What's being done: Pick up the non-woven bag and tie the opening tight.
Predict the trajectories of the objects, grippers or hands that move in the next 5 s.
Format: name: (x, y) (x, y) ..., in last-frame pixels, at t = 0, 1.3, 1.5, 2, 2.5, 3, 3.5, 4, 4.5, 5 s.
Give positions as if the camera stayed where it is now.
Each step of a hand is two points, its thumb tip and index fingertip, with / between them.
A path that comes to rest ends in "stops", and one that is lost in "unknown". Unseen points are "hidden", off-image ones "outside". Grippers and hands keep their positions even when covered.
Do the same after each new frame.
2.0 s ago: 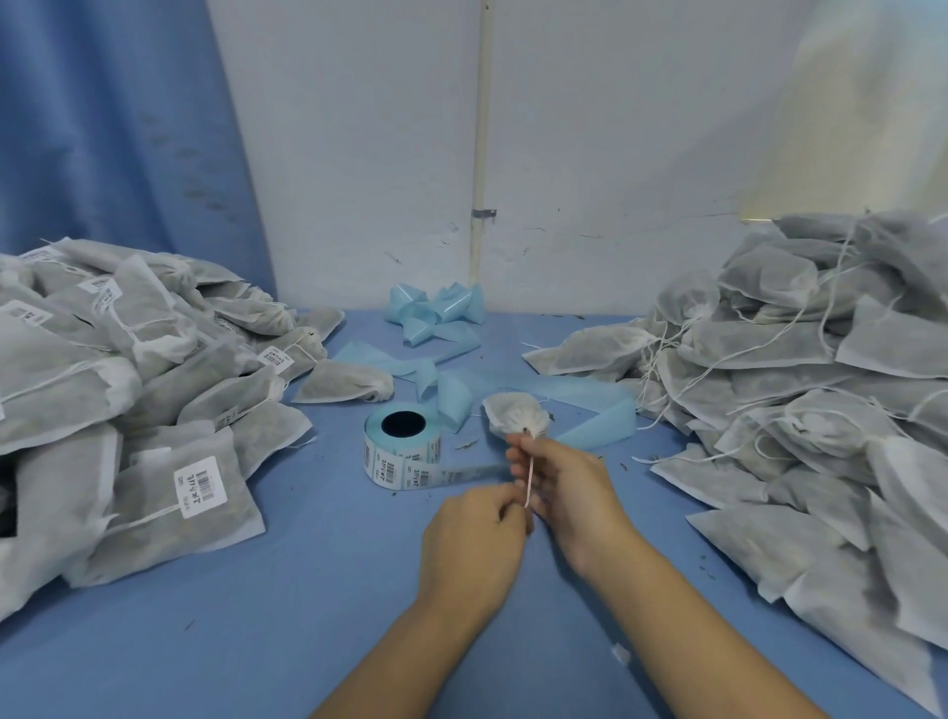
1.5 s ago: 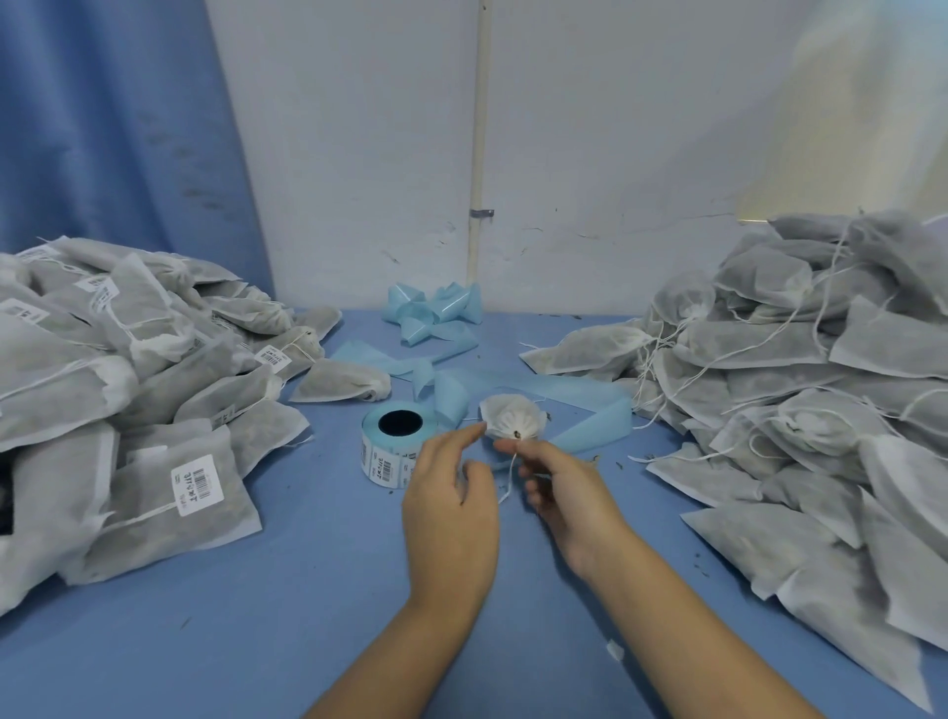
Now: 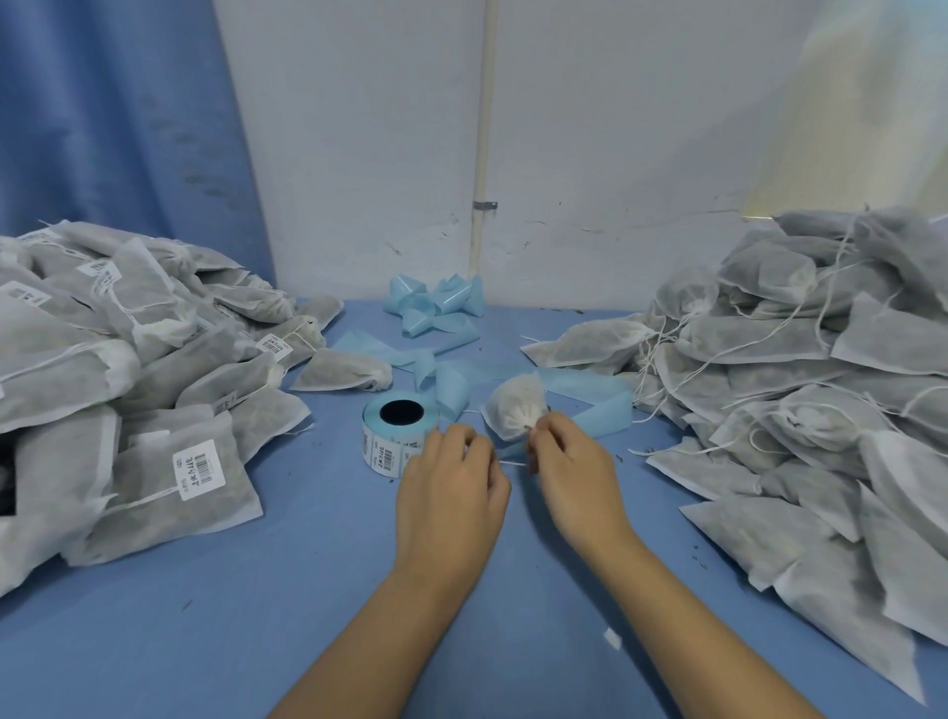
white non-woven drawstring bag: (515, 405) (495, 417) (500, 421) (495, 412) (493, 406) (487, 405) (486, 408) (485, 412) (488, 422) (482, 399)
left hand: (492, 479)/(483, 480) (507, 435)/(522, 445) (486, 420)/(497, 432) (491, 419)/(497, 432) (496, 420)/(505, 428) (501, 425)/(510, 433) (486, 416)/(490, 426) (471, 414)/(474, 423) (461, 457)/(486, 410) (447, 401)/(468, 375)
right hand: (541, 434)/(535, 455) (528, 426)/(527, 409) (517, 426)/(519, 419) (496, 438)/(492, 442) (508, 434)/(511, 438) (530, 422)/(526, 424) (517, 436)/(515, 439) (512, 442)/(522, 448) (544, 427)/(532, 424) (522, 420)/(536, 421)

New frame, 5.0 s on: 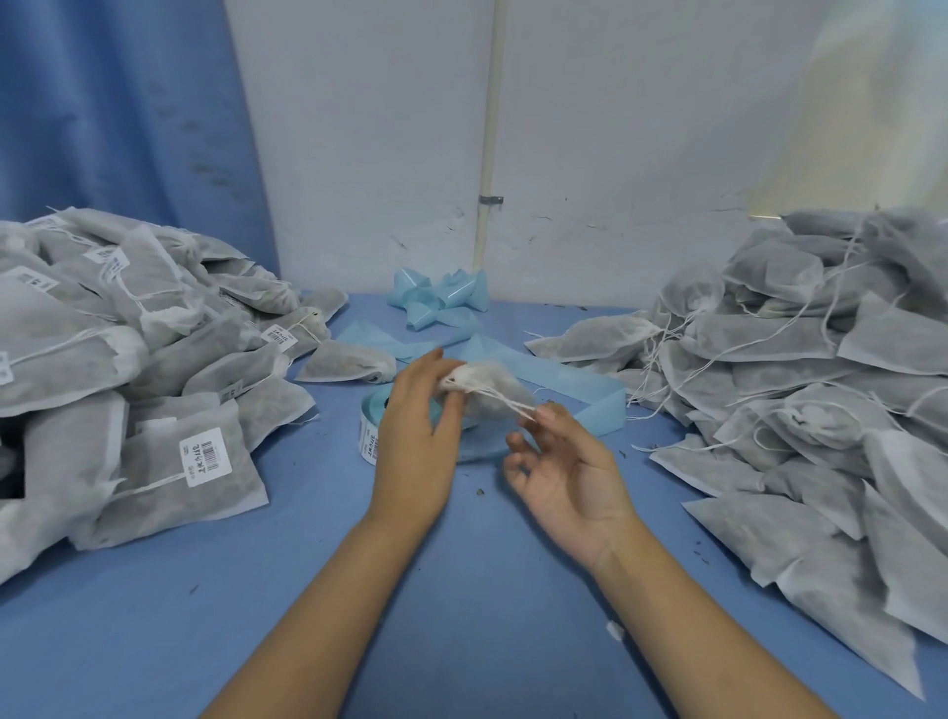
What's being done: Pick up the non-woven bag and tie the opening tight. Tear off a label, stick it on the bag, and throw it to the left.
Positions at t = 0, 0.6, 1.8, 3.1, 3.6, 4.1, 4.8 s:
white non-woven drawstring bag: (489, 391) (490, 385) (466, 381) (456, 482) (458, 488) (458, 489) (459, 463)
label roll with blue backing strip: (384, 424) (384, 424) (384, 424) (405, 418) (409, 417) (409, 418) (401, 416)
white barcode label: hidden hidden hidden (514, 429) hidden hidden (545, 424)
left hand: (453, 393)/(474, 368) (431, 371)/(447, 315) (473, 373)/(458, 367) (452, 468)/(437, 468) (451, 474)/(448, 468) (453, 476)/(459, 469) (455, 451)/(465, 436)
right hand: (529, 412)/(542, 414) (504, 408)/(518, 415) (483, 419)/(498, 424) (547, 430)/(552, 406) (501, 454)/(493, 408) (500, 446)/(498, 426) (547, 426)/(546, 417)

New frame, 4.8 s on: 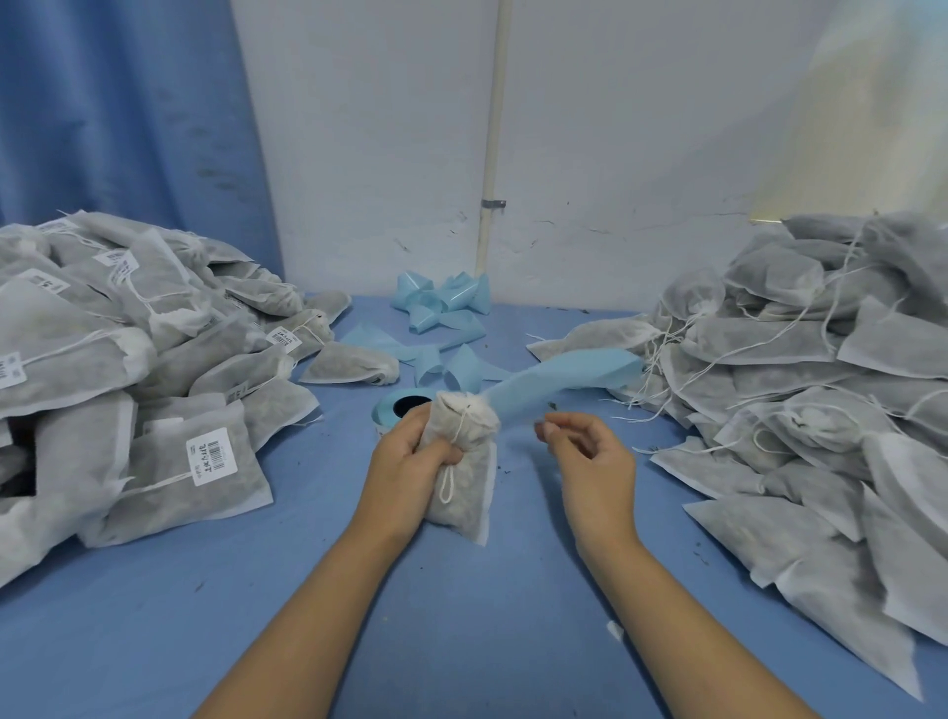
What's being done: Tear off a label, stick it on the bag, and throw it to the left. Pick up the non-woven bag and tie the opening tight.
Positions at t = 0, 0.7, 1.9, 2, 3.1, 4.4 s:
white non-woven drawstring bag: (461, 464) (454, 436) (504, 405) (508, 406) hidden hidden
white non-woven drawstring bag: (598, 336) (598, 336) (598, 336) (598, 336) (598, 336) (515, 407)
white barcode label: (547, 426) (461, 480) (499, 427) (503, 430) hidden hidden
left hand: (457, 452)/(467, 437) (464, 437)/(465, 412) (487, 422)/(501, 436) (488, 420)/(499, 445) (475, 376)/(492, 359) (480, 405)/(490, 434)
right hand: (548, 428)/(547, 419) (477, 462)/(480, 421) (516, 416)/(503, 425) (518, 416)/(504, 426) (570, 387)/(579, 351) (541, 439)/(513, 429)

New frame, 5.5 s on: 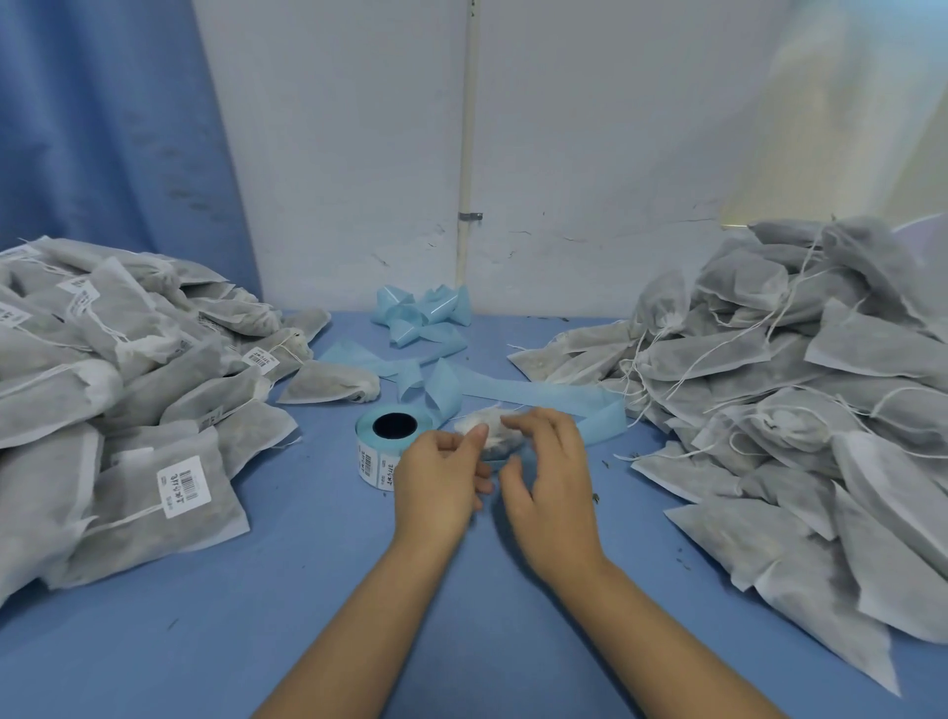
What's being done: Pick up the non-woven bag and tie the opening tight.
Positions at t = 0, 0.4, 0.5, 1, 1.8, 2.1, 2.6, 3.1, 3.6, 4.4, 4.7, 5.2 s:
white non-woven drawstring bag: (490, 430) (505, 416) (507, 416) (511, 414) (498, 397) (500, 412) (507, 441) (510, 433) (499, 428) (493, 441) (474, 439) (476, 441)
left hand: (477, 424)/(474, 449) (490, 456)/(507, 433) (494, 460)/(510, 433) (485, 461)/(495, 452) (501, 437)/(518, 425) (488, 435)/(505, 444) (490, 434)/(496, 453) (485, 423)/(486, 438) (484, 423)/(489, 434) (489, 433)/(494, 438) (460, 416)/(464, 423) (460, 419)/(464, 426)
right hand: (513, 459)/(498, 421) (507, 444)/(494, 449) (503, 444)/(493, 448) (514, 432)/(502, 426) (520, 456)/(506, 398) (511, 449)/(501, 394) (518, 432)/(519, 421) (488, 451)/(487, 452) (487, 443)/(491, 445) (531, 411)/(536, 406) (496, 443)/(499, 443) (520, 422)/(530, 425)

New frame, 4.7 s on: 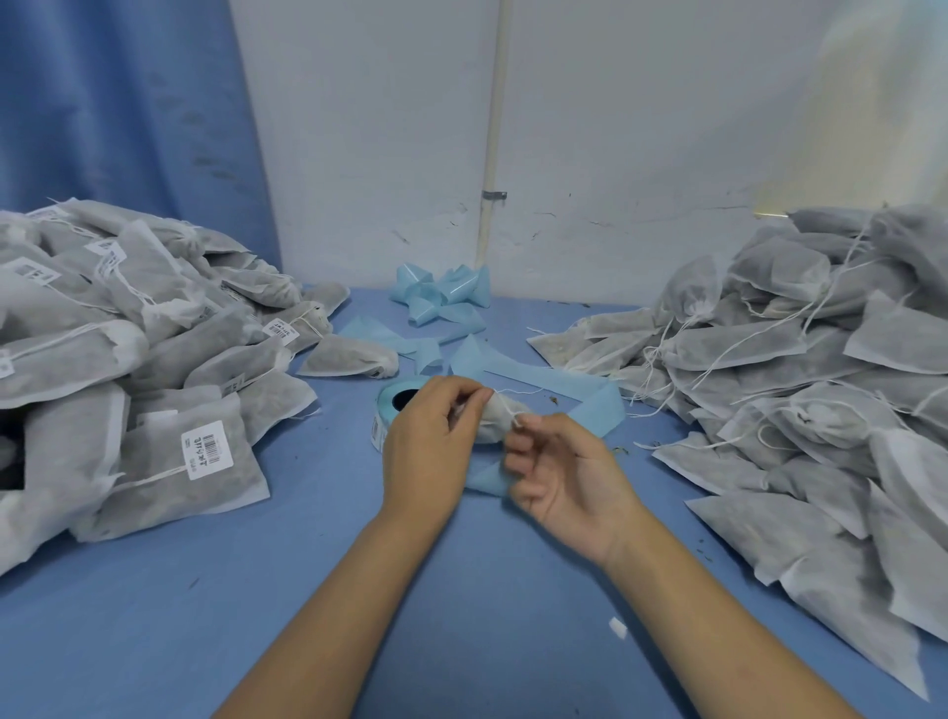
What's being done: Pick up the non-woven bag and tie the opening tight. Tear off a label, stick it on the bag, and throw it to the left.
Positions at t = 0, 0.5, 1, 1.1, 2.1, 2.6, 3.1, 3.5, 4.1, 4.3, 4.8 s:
white non-woven drawstring bag: (498, 417) (499, 419) (494, 415) (501, 406) (489, 378) (473, 372) (445, 377) (462, 462) (474, 476) stops
label roll with blue backing strip: (397, 412) (397, 412) (397, 412) (397, 412) (397, 412) (397, 412) (404, 404) (408, 400) (421, 412) (424, 412) (409, 405)
white barcode label: hidden hidden hidden hidden hidden hidden hidden hidden (511, 416) (517, 418) (535, 424)
left hand: (482, 394)/(485, 402) (482, 397)/(485, 405) (450, 426)/(471, 403) (461, 409)/(469, 401) (506, 385)/(447, 329) (482, 367)/(472, 360) (440, 360)/(435, 337) (449, 441)/(478, 412) (465, 471)/(488, 455) (470, 475)/(500, 452) (469, 468)/(478, 460)
right hand: (519, 423)/(521, 423) (544, 402)/(554, 406) (553, 391)/(555, 393) (552, 393)/(556, 395) (523, 401)/(532, 403) (506, 405)/(517, 407) (457, 476)/(470, 443) (527, 435)/(520, 438) (519, 440)/(518, 407) (512, 445)/(503, 414) (550, 420)/(540, 416)

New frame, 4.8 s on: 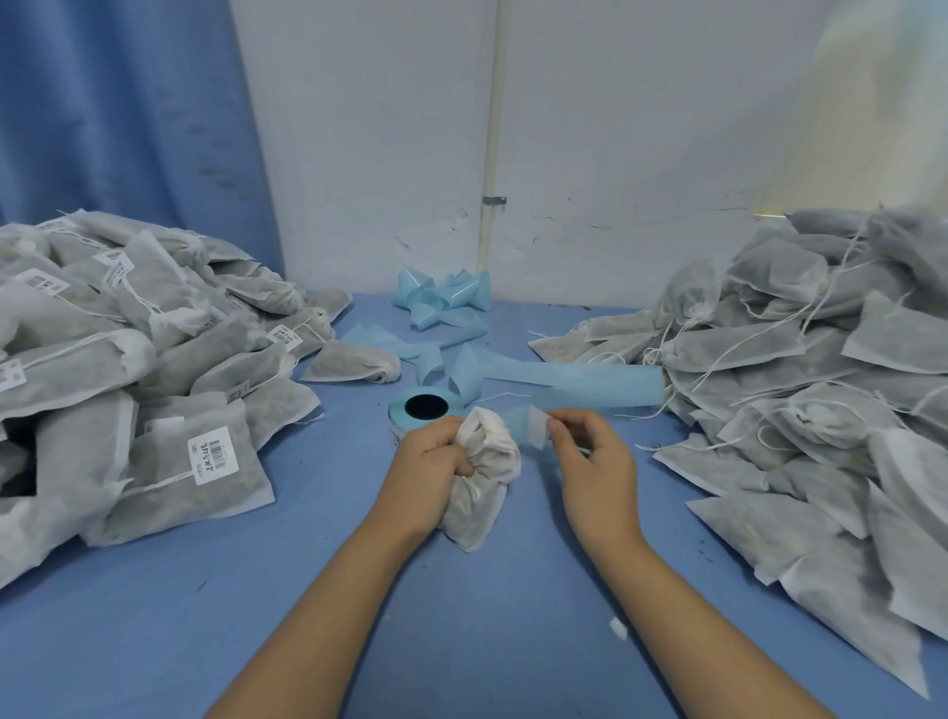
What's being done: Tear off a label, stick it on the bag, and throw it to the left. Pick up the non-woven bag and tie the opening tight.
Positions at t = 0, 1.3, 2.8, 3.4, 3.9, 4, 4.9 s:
white non-woven drawstring bag: (478, 477) (479, 419) (476, 360) (332, 327) stops
white non-woven drawstring bag: (610, 351) (610, 351) (610, 351) (610, 351) (610, 351) (585, 341) (555, 345)
white barcode label: (536, 427) (499, 456) (485, 382) (316, 325) stops
left hand: (471, 471)/(480, 463) (489, 408)/(486, 388) (478, 379)/(478, 389) (457, 360)/(477, 349) (487, 333)/(511, 321) (488, 333)/(512, 322) (493, 385)/(491, 375)
right hand: (551, 422)/(540, 419) (472, 451)/(513, 393) (533, 400)/(524, 402) (562, 396)/(555, 368) (597, 350)/(593, 350) (596, 351)/(599, 349) (574, 372)/(557, 356)

